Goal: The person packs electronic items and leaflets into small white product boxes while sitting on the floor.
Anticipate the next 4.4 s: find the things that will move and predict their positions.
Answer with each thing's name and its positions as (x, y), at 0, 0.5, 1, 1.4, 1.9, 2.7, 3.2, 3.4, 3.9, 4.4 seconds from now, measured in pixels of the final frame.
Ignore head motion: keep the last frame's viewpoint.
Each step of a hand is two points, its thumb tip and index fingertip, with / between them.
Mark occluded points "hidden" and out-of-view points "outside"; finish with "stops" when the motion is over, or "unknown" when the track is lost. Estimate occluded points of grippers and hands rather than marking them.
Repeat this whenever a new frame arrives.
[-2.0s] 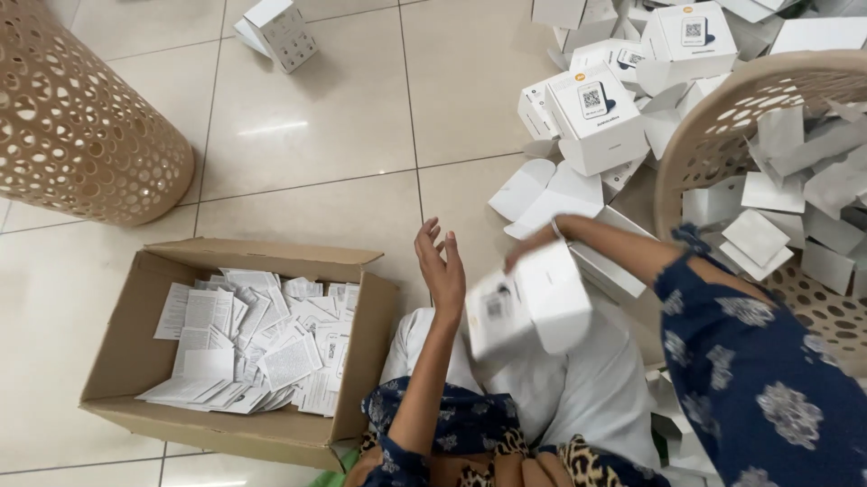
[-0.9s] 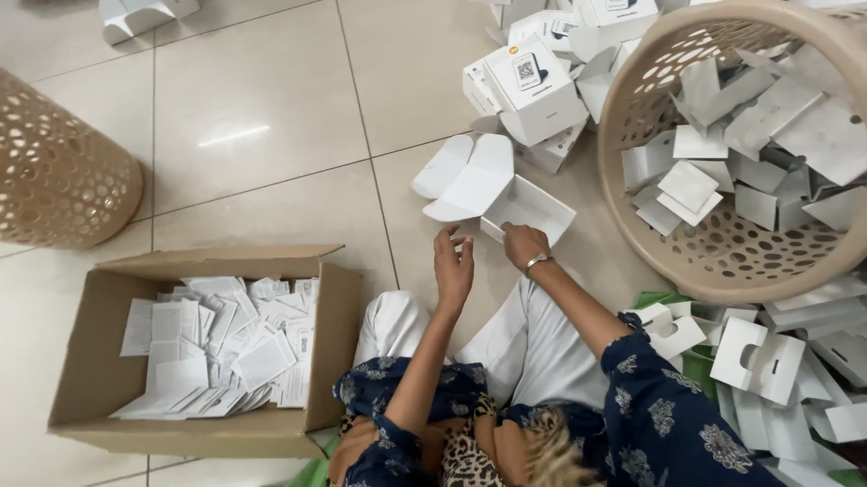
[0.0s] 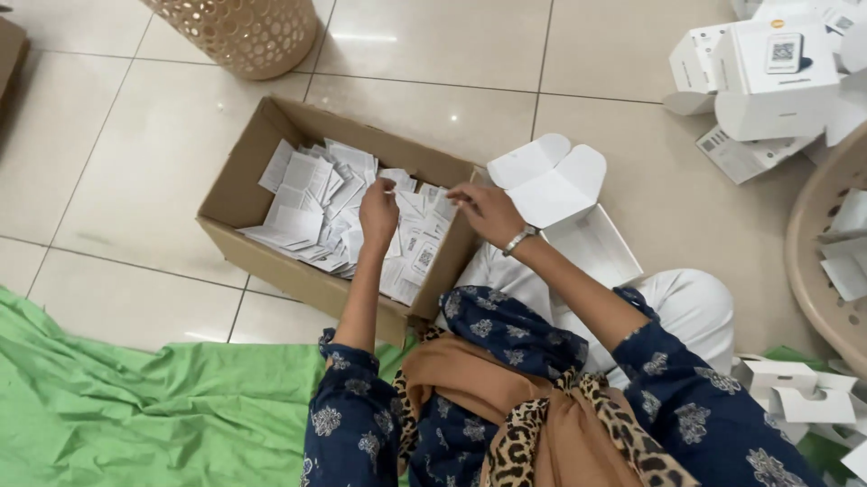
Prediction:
white product box with QR code: (576, 223) (576, 223) (576, 223) (576, 223) (576, 223) (576, 223) (576, 223) (576, 223) (576, 223) (560, 202)
white leaflet with QR code: hidden (405, 203) (387, 188) (386, 185) (410, 173) (410, 172) (424, 164) (413, 169) (553, 198) hidden
white leaflet with round logo: hidden hidden (416, 240) (416, 240) (416, 240) (422, 239) (357, 174) (359, 177) (551, 198) (582, 217)
left hand: (388, 189)/(388, 181) (417, 228)/(406, 214) (368, 179)/(364, 180) (360, 174)/(366, 174) (427, 251)/(417, 219) (425, 246)/(415, 220) (356, 189)/(351, 186) (350, 178)/(346, 178) (526, 187)/(520, 187) (564, 207)/(551, 194)
right hand: (459, 202)/(450, 196) (428, 192)/(427, 184) (410, 186)/(427, 161) (396, 192)/(416, 171) (422, 178)/(432, 175) (423, 176)/(432, 176) (429, 172)/(438, 164) (420, 177)/(425, 172) (572, 201)/(585, 205) (597, 248)/(602, 242)

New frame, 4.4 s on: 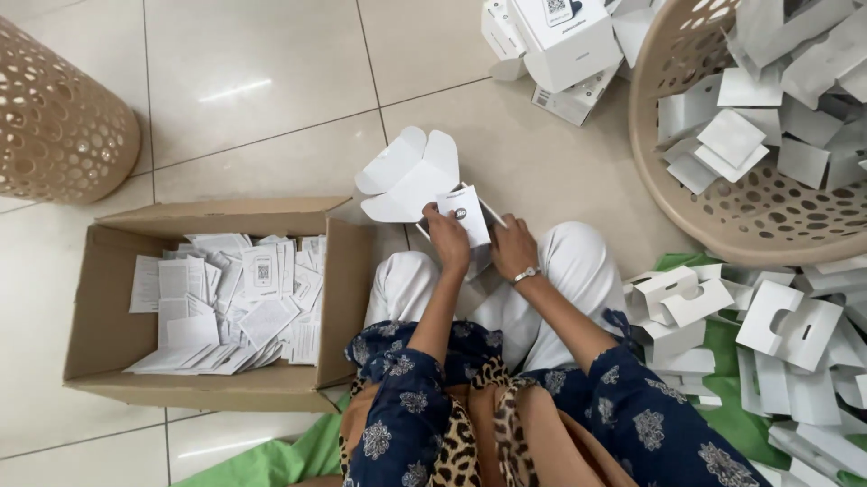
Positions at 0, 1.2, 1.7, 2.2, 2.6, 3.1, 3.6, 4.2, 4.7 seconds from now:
white product box with QR code: (440, 210) (463, 216) stops
white leaflet with round logo: (463, 216) (475, 249) (475, 249) (475, 249) (475, 249) hidden hidden hidden hidden
narrow folded white cardboard insert: (677, 295) (677, 295) (696, 298) (681, 267) (537, 216) (483, 230) (489, 238) (487, 248) (487, 248)
white cardboard tray insert: (732, 143) (732, 143) (732, 143) (732, 143) (732, 143) (732, 143) (732, 143) (728, 142) (649, 158)
white cardboard tray insert: hidden hidden hidden hidden hidden hidden (708, 161) (708, 161) (605, 170)
left hand: (451, 209)/(434, 202) (509, 241)/(499, 229) (659, 285)/(654, 270) (648, 265)/(645, 243) (501, 198)/(501, 175) (463, 214)/(467, 199) (462, 217)/(463, 200) (540, 189)/(537, 180) (551, 170)/(548, 166)
right hand: (493, 237)/(495, 230) (508, 264)/(513, 260) (694, 300)/(749, 301) (678, 272)/(707, 249) (546, 237)/(556, 202) (506, 254)/(490, 243) (505, 274)/(482, 262) (653, 155)/(699, 143) (656, 174)/(661, 168)

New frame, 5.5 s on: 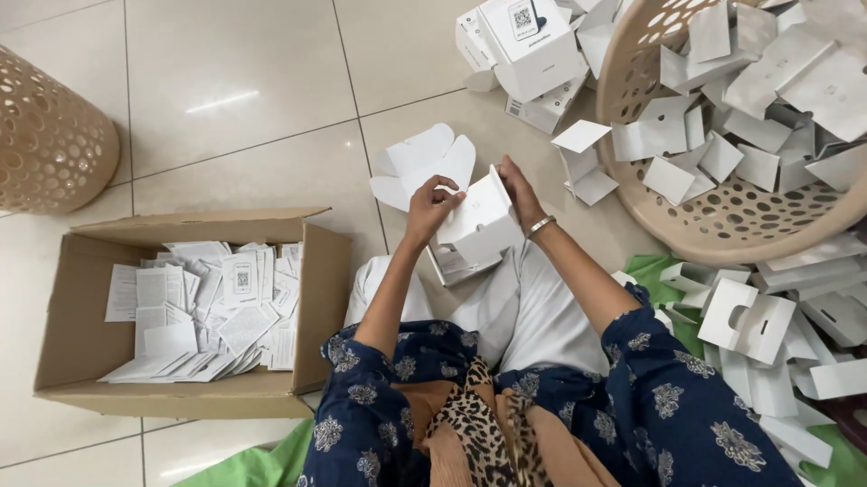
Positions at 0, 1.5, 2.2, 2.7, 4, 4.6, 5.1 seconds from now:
white product box with QR code: (444, 219) (444, 219) (443, 209) (432, 214) (458, 241) (459, 242) (462, 255)
white cardboard tray insert: (480, 219) (450, 226) (449, 220) (453, 251) (453, 251) hidden hidden
left hand: (464, 196)/(457, 194) (430, 206)/(429, 196) (413, 214)/(417, 214) (375, 188)/(392, 183) (410, 202)/(432, 204) (412, 207)/(426, 202) (425, 217)/(417, 223)
right hand: (504, 165)/(491, 172) (454, 214)/(453, 200) (464, 231)/(452, 202) (490, 242)/(456, 231) (508, 186)/(484, 195) (504, 189)/(482, 201) (472, 234)/(477, 205)

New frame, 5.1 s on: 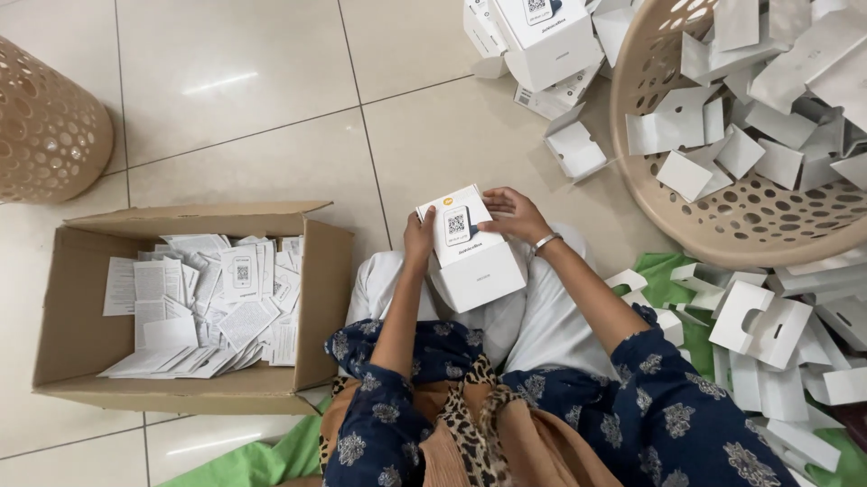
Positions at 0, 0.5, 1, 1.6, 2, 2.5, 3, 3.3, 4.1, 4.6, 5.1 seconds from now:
white product box with QR code: (469, 248) (447, 222) (476, 230) outside hidden hidden hidden hidden hidden hidden hidden
white product box with QR code: (545, 37) (545, 37) (545, 37) (545, 37) (551, 42) (454, 202) (457, 210) (449, 187) (448, 214) stops
left hand: (431, 207)/(423, 212) (413, 196)/(404, 195) (418, 183)/(375, 175) (417, 183)/(383, 162) (445, 197)/(420, 178) (462, 232)/(418, 218) (420, 197)/(424, 209) (377, 163)/(384, 154) (264, 246)/(255, 243) (290, 261)/(254, 258) (268, 264)/(271, 259)
right hand: (480, 226)/(485, 195) (457, 209)/(474, 187) (479, 207)/(466, 195) (422, 50)/(453, 9) (527, 78)/(584, 5) (473, 188)/(494, 182) (523, 217)/(524, 220) (465, 262)/(468, 262) (291, 245)/(287, 246) (317, 253)/(315, 247) (292, 253)/(301, 242)

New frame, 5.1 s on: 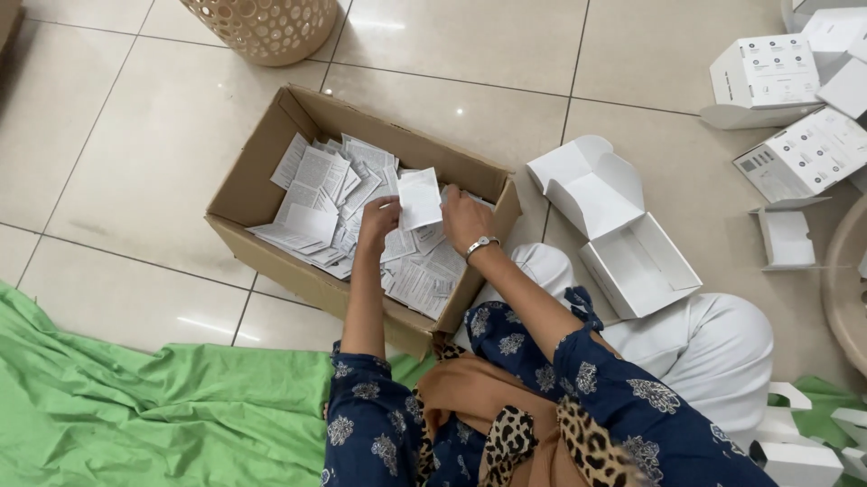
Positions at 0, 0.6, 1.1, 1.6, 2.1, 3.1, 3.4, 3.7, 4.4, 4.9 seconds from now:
white leaflet with printed text: (419, 198) (366, 195) (366, 195) hidden hidden hidden hidden hidden hidden hidden
white leaflet with printed text: hidden (397, 208) (426, 207) (418, 201) hidden hidden hidden hidden hidden hidden
bunch of white QR code leaflets: hidden hidden hidden hidden hidden (422, 187) (440, 189) (443, 194) (446, 190) (449, 190)
left hand: (400, 203)/(401, 199) (410, 200)/(420, 201) (430, 198)/(436, 194) (368, 204)/(366, 188) (426, 175)/(430, 186) (398, 186)/(403, 188) (431, 195)/(434, 191) (424, 197)/(424, 194) (376, 205)/(376, 198) (447, 294)/(437, 287)
right hand: (443, 204)/(454, 197) (432, 205)/(444, 190) (432, 221)/(442, 199) (444, 220)/(451, 205) (443, 220)/(452, 195) (455, 195)/(459, 177) (440, 203)/(459, 176) (451, 207)/(462, 176) (459, 199)/(465, 174) (461, 200)/(469, 176)

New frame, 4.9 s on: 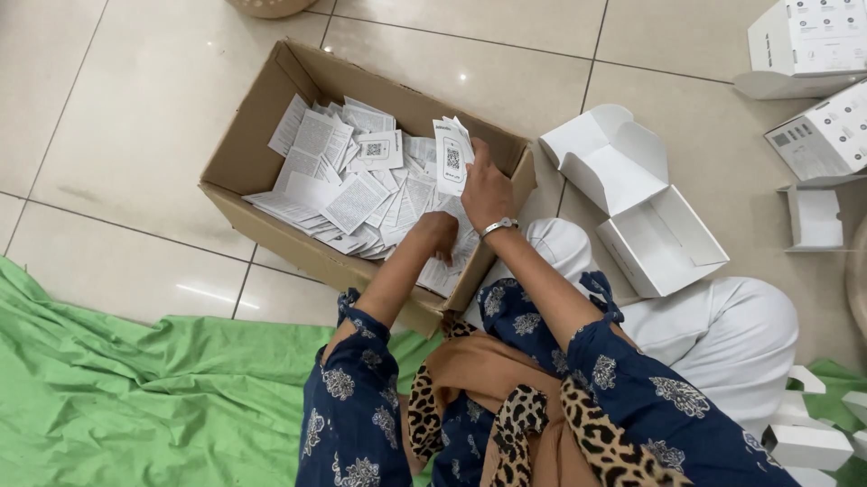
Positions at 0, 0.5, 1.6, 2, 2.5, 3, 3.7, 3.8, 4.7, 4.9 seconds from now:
bunch of white QR code leaflets: (452, 156) (438, 162) (607, 223) (606, 228) (583, 229) (583, 229) (583, 229) (583, 229) hidden hidden
narrow folded white cardboard insert: hidden hidden (783, 418) (783, 418) (797, 439) (812, 462) outside outside (711, 251) (712, 257)
left hand: (449, 266)/(439, 258) (449, 262)/(448, 244) (604, 221)/(599, 210) (590, 217)/(607, 206) (713, 234)/(734, 225) (833, 412)/(857, 408) outside/(856, 329) outside/(849, 298) (717, 207)/(702, 196) (722, 218)/(709, 198)
right hand: (466, 167)/(475, 140) (457, 172)/(462, 149) (632, 242)/(644, 217) (598, 262)/(595, 252) (824, 275)/(830, 261) (842, 440)/outside outside outside (747, 285)/(780, 249) (702, 296)/(772, 249)

